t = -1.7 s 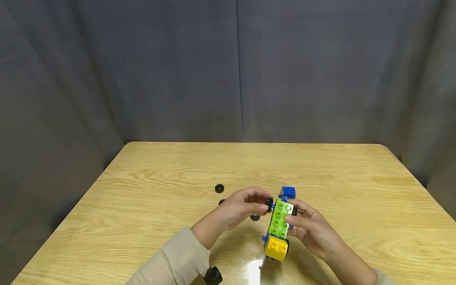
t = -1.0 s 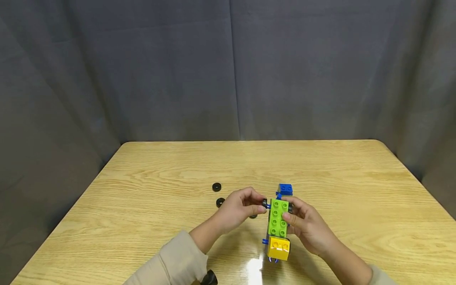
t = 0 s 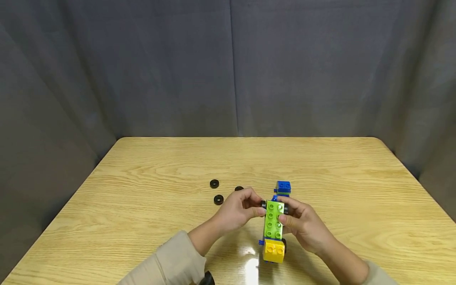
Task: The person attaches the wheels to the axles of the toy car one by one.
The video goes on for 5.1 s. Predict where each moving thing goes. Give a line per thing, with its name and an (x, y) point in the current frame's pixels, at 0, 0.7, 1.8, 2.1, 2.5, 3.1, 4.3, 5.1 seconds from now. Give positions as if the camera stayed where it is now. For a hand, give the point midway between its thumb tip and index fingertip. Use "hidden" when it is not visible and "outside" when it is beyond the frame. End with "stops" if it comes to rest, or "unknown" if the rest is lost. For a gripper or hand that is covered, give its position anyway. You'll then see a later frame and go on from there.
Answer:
green and yellow toy truck: (274, 227) (271, 226) (272, 212) (272, 212) (273, 214) (277, 212) (283, 209) (285, 208)
black toy wheel: (264, 205) (262, 204) (261, 193) (260, 195) (261, 195) (265, 193) (272, 191) (273, 191)
left hand: (262, 204) (261, 203) (261, 189) (256, 187) (245, 189) (231, 190) (223, 196) (225, 198)

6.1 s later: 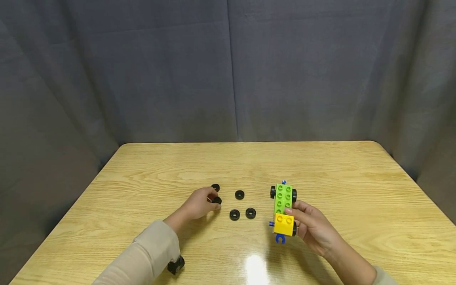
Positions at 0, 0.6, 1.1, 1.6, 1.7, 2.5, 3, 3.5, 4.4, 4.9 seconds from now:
black toy wheel: (217, 201) (226, 201) (236, 203) (244, 207) (246, 208) (257, 215) (260, 216) (261, 218) (259, 214) (260, 214)
left hand: (221, 197) (230, 199) (239, 200) (246, 206) (247, 206) (257, 212) stops

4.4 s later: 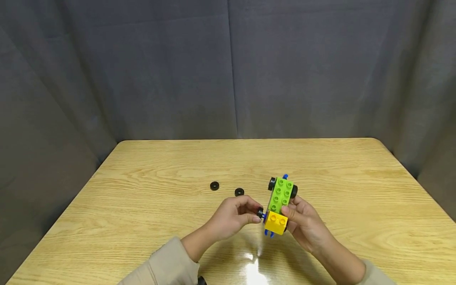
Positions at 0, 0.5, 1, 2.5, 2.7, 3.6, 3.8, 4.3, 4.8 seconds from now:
black toy wheel: (271, 184) (272, 183) hidden (276, 181) (276, 182) (274, 187) (277, 190) (279, 191) (281, 191)
left hand: (260, 210) (261, 209) (263, 211) (265, 206) (266, 206) (263, 209) (261, 207) (255, 198) (255, 194)

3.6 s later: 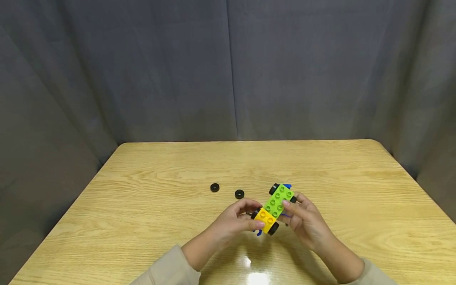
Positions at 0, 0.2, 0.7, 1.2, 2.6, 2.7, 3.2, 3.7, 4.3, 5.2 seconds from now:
green and yellow toy truck: (274, 208) (274, 209) (273, 206) (273, 205) (276, 215) (278, 215) (297, 214) (318, 211) (333, 212) (338, 210)
left hand: (262, 210) (260, 209) (255, 199) (254, 195) (262, 189) (265, 189) (285, 187) (306, 185) (322, 185) (325, 187)
right hand: (280, 194) (282, 193) (283, 193) (286, 192) (281, 214) (282, 214) (298, 213) (318, 211) (332, 208) (342, 207)

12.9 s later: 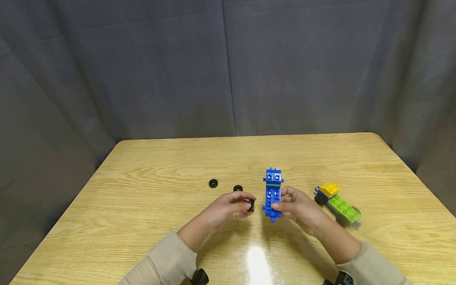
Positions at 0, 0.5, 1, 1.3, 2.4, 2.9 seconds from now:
black toy wheel: (251, 205) (253, 208) (255, 209) (257, 211) (258, 210) (260, 209)
left hand: (252, 199) (254, 203) (256, 204) (257, 206) (259, 207) (261, 205)

